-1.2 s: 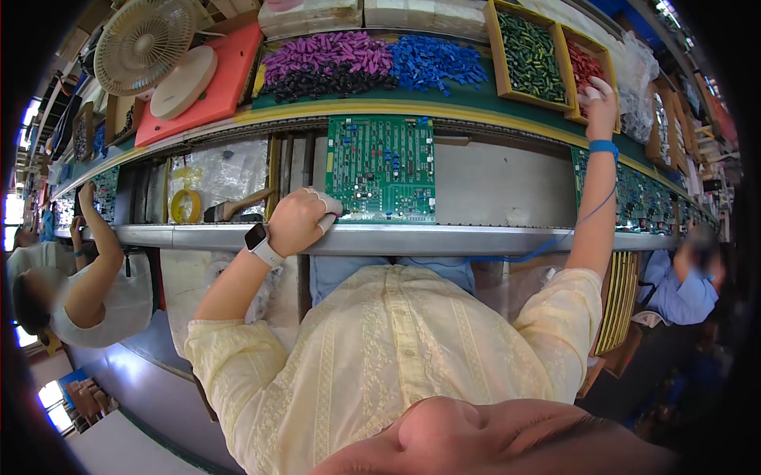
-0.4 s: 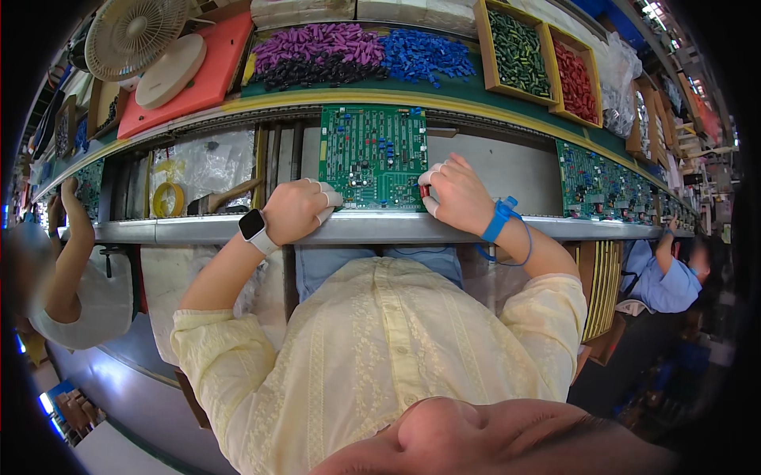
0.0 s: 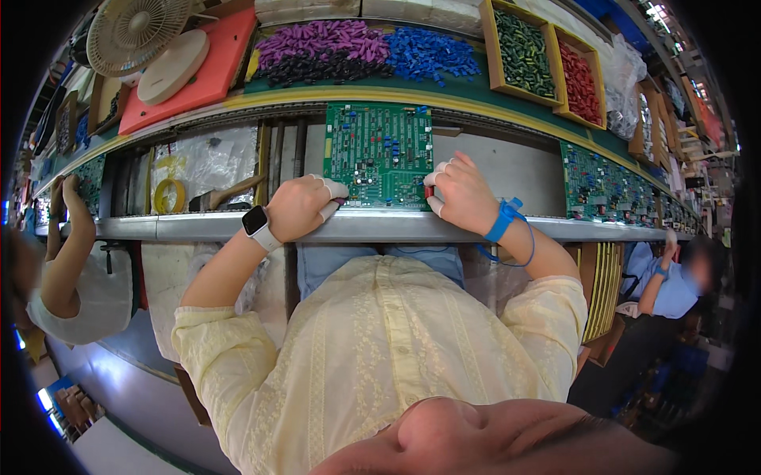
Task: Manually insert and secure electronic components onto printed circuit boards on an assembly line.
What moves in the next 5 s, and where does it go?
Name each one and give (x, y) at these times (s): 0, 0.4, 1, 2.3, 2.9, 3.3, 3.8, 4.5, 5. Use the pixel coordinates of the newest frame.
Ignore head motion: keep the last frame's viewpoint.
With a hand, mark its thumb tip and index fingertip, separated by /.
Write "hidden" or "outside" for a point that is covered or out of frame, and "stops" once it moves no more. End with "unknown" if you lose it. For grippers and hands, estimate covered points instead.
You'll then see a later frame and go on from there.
purple capacitor: (340, 201) (341, 201) (343, 201) (355, 200) stops
dark green capacitor: hidden hidden (520, 66) (386, 148) (384, 154) (383, 156) (388, 156) stops
left hand: (335, 205)/(342, 197) (337, 204)/(342, 196) (336, 207)/(344, 193) (357, 170)/(361, 162) (365, 171)/(371, 164) (326, 160)/(333, 142) (193, 253)/(189, 243) (198, 273)/(193, 265) (204, 281)/(202, 276)
right hand: (437, 195)/(432, 189) (433, 194)/(429, 180) (517, 70)/(522, 59) (390, 155)/(382, 146) (390, 160)/(383, 153) (388, 160)/(384, 153) (395, 159)/(388, 153) stops

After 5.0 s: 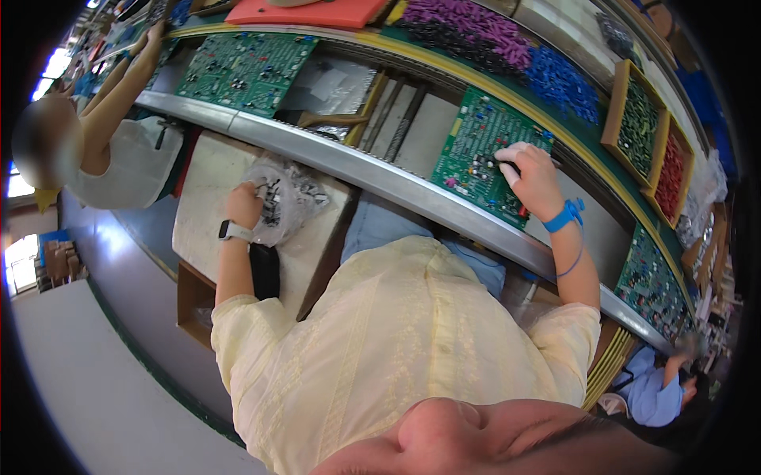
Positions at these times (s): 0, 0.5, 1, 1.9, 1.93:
plastic bag of black and silver components: (285, 199) (295, 200) (280, 182) (295, 195) (294, 193)
left hand: (254, 195)/(254, 189) (275, 203)/(274, 200) (196, 126)/(204, 118) (283, 193)/(281, 187) (281, 193)/(278, 190)
right hand: (504, 166)/(501, 157) (540, 198)/(542, 182) (568, 357)/(571, 355) (575, 337)/(579, 317) (577, 331)/(582, 309)

